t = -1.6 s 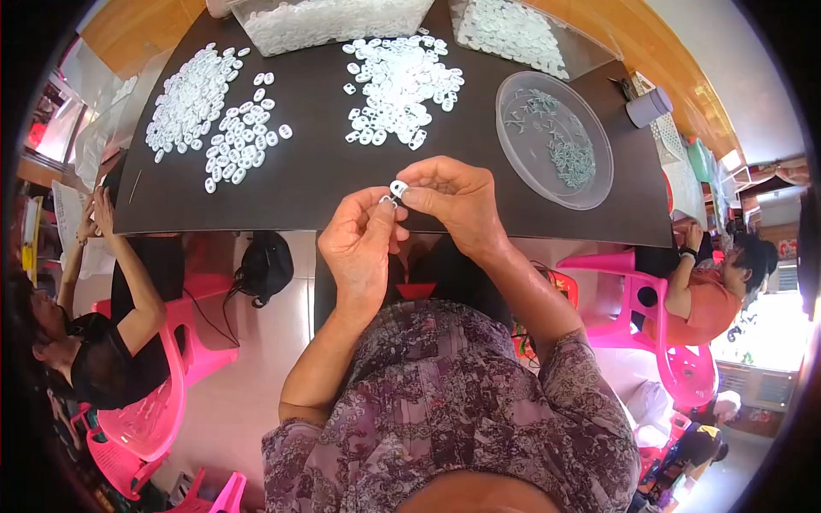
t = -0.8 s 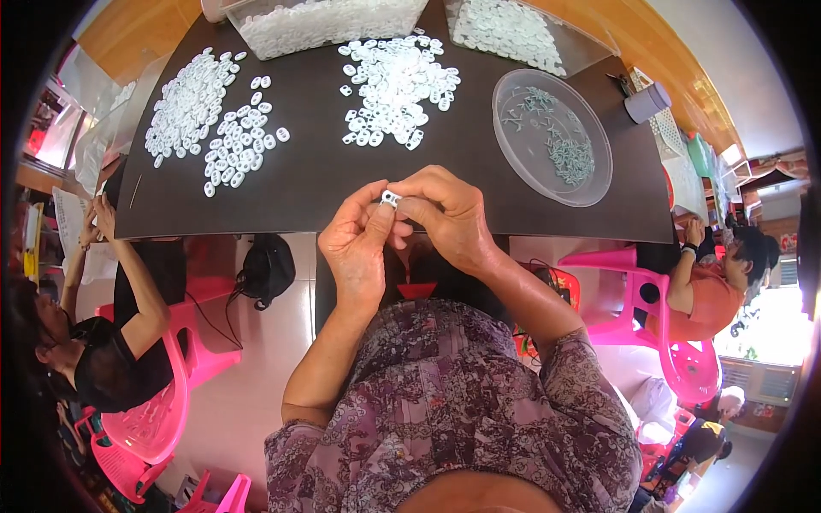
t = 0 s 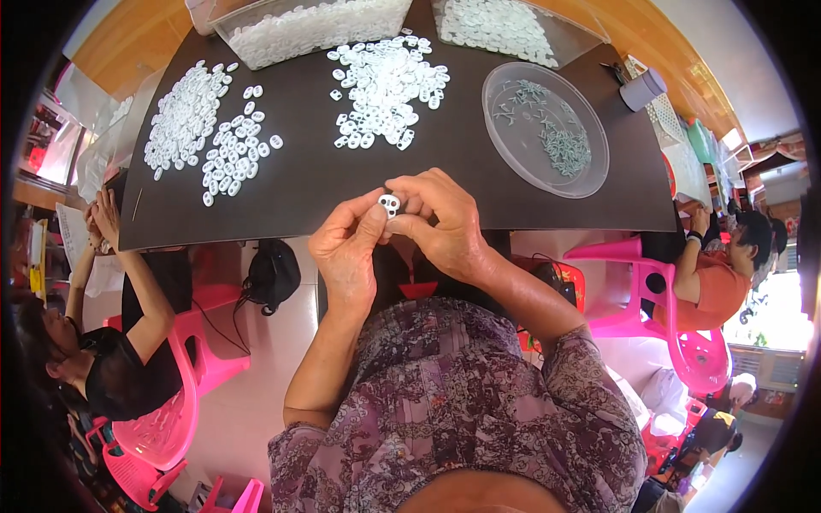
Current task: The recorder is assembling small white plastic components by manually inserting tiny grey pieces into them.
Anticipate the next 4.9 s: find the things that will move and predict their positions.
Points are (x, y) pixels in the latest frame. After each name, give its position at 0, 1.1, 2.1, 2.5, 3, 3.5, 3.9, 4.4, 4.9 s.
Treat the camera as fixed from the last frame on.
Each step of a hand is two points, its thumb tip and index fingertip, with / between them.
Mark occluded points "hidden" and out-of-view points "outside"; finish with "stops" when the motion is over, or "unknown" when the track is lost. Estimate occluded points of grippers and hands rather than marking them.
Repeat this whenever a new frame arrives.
white oval two-hole plastic shell: (389, 201) (379, 209) (371, 222) (377, 229) (368, 224) (368, 240) (363, 239) (364, 230) (392, 198)
small white plastic plunger: (390, 212) (381, 218) (373, 229) (377, 236) (369, 230) (367, 247) (363, 245) hidden hidden
left hand: (378, 207)/(379, 193) (364, 213)/(368, 199) (354, 225)/(362, 211) (361, 235)/(370, 222) (353, 228)/(360, 216) (352, 250)/(360, 234) (352, 250)/(352, 229) (354, 234)/(358, 222) (312, 135)/(315, 124)
right hand: (398, 217)/(392, 193) (385, 226)/(382, 199) (371, 234)/(379, 210) (371, 236)/(380, 215) (359, 232)/(372, 213) (359, 254)/(372, 226) (358, 252)/(367, 226) (355, 241)/(364, 223) (397, 200)/(398, 188)

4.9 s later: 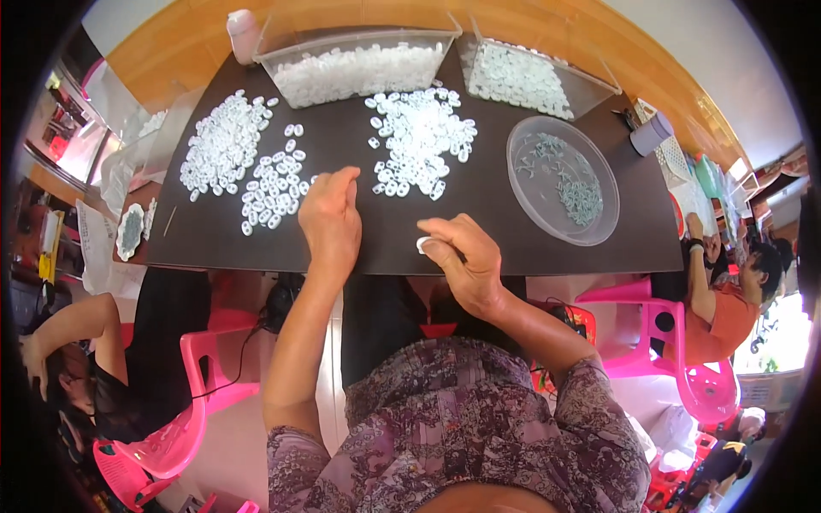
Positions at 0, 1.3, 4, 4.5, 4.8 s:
small white plastic plunger: hidden (387, 215) (419, 255) stops
left hand: (349, 180)/(352, 169) (381, 211)/(383, 208) (418, 252)/(416, 253) unknown
right hand: (428, 246)/(429, 235) (491, 107)/(489, 96) (516, 194)/(517, 187) (520, 195)/(522, 188) (535, 180)/(534, 175)

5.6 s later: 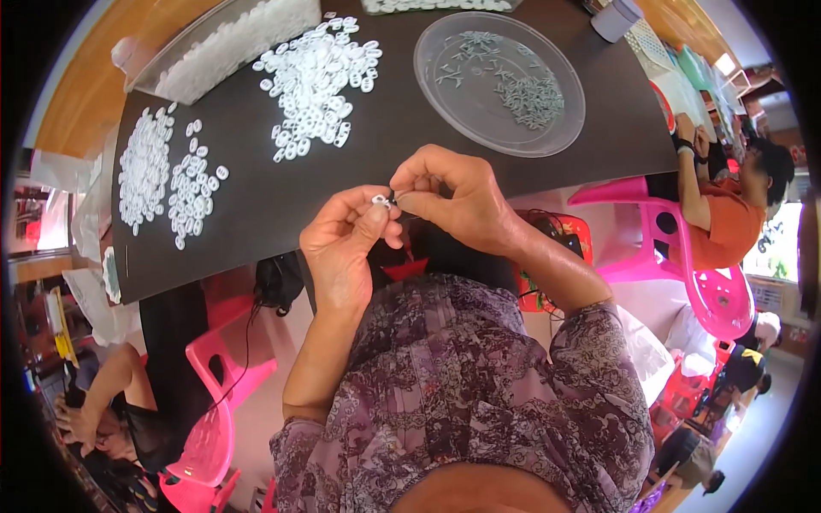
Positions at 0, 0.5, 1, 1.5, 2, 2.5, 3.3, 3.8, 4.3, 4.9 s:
round clear plastic dish of grey pieces: (499, 85) (499, 85) (499, 85) (499, 85) (499, 85) (499, 85) (497, 82) (470, 63) stops
small white plastic plunger: (381, 201) (369, 213) (366, 218) (358, 219) (354, 221) (355, 223) (338, 211) (336, 211) (331, 217) (331, 208)
tiny grey spring piece: (394, 201) (381, 213) (373, 216) (367, 218) (364, 221) (357, 215) (346, 207) (345, 209) (339, 214) (339, 203)
left hand: (382, 205)/(385, 192) (371, 216)/(373, 204) (369, 221)/(371, 209) (359, 223)/(361, 207) (353, 224)/(355, 210) (356, 227)/(359, 214) (336, 215)/(336, 197) (334, 215)/(337, 200) (328, 221)/(331, 206) (329, 211)/(332, 196)
right hand: (404, 198)/(403, 187) (385, 210)/(386, 201) (380, 216)/(379, 205) (375, 214)/(372, 204) (372, 215)/(367, 206) (370, 216)/(371, 214) (468, 139)/(461, 119) (444, 113)/(430, 101) (341, 121)/(320, 125) (349, 147)/(342, 140)

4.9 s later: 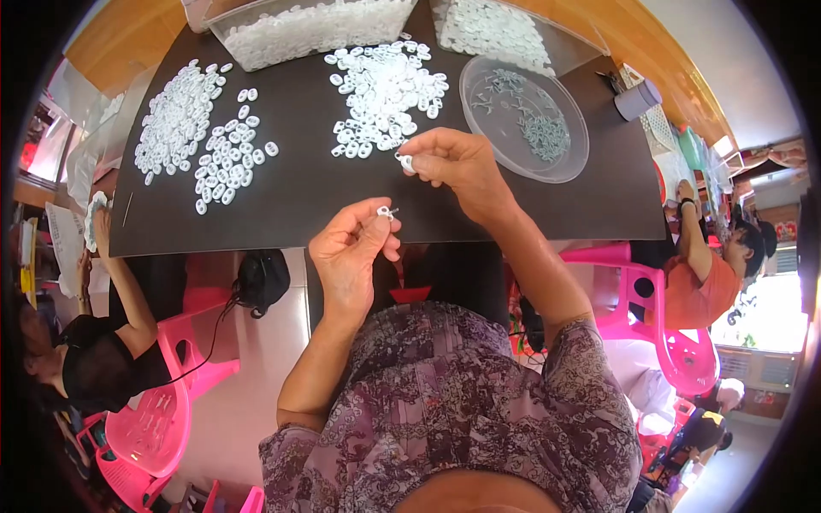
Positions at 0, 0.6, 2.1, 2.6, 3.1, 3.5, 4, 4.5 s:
small white plastic plunger: (385, 213) (385, 210) (384, 217) (383, 217) (385, 217) (388, 217) (405, 222) (405, 227)
white oval two-hole plastic shell: (407, 163) (404, 197) (399, 206) (393, 212) (391, 211) (394, 212) (404, 214) (403, 217)
right hand: (415, 162)/(406, 154) (413, 192)/(405, 183) (408, 204)/(403, 194) (405, 210)/(397, 201) (404, 209)/(397, 203) (406, 227)/(399, 208) (410, 226)/(408, 205) (408, 230)/(409, 210)

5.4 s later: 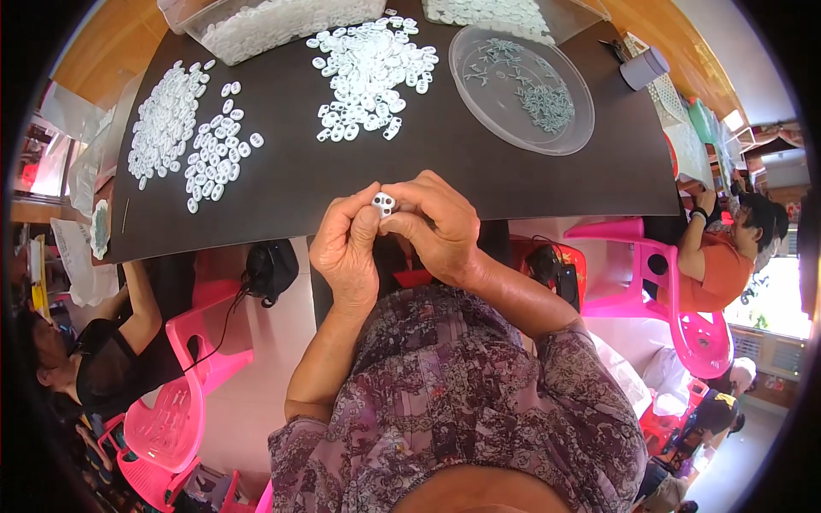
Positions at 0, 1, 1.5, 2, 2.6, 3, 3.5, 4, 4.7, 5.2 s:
small white plastic plunger: (386, 212) (381, 214) (378, 214) (368, 209) (371, 218) (363, 223) hidden hidden hidden hidden
white oval two-hole plastic shell: (384, 201) (379, 203) (377, 206) (368, 202) (371, 212) (362, 215) (362, 217) (385, 152) hidden hidden
left hand: (374, 207)/(375, 187) (367, 210)/(369, 192) (363, 215)/(368, 198) (352, 212)/(361, 200) (356, 221)/(365, 209) (344, 222)/(356, 214) (352, 224)/(354, 214) (321, 148)/(320, 134) (324, 138)/(319, 137) (348, 166)/(345, 159)
right hand: (389, 216)/(389, 192) (385, 216)/(389, 190) (380, 209)/(383, 192) (371, 208)/(373, 193) (364, 222)/(375, 203) (354, 225)/(364, 201) (357, 220)/(366, 207) (393, 148)/(390, 137) outside (488, 86)/(483, 80)

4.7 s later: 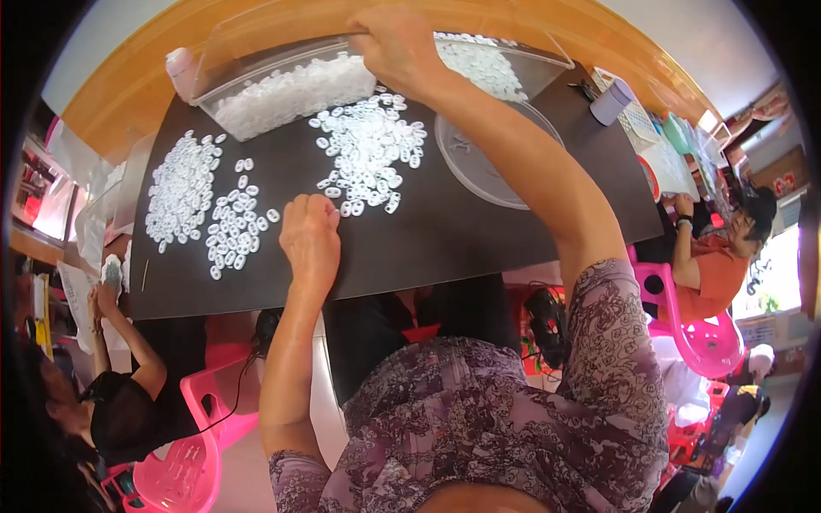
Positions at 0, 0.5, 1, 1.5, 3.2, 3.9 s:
small white plastic plunger: hidden (359, 239) (381, 247) (382, 249) (375, 243) (388, 262)
left hand: (334, 213)/(330, 213) (358, 239)/(355, 233) (386, 250)/(379, 245) (388, 251)/(379, 246) (376, 246)/(373, 236) (383, 261)/(387, 259)
right hand: (364, 36)/(364, 33) (473, 154)/(468, 148) (460, 146)/(451, 142) (459, 143)/(448, 139) (489, 150)/(487, 145) (435, 237)/(427, 234)

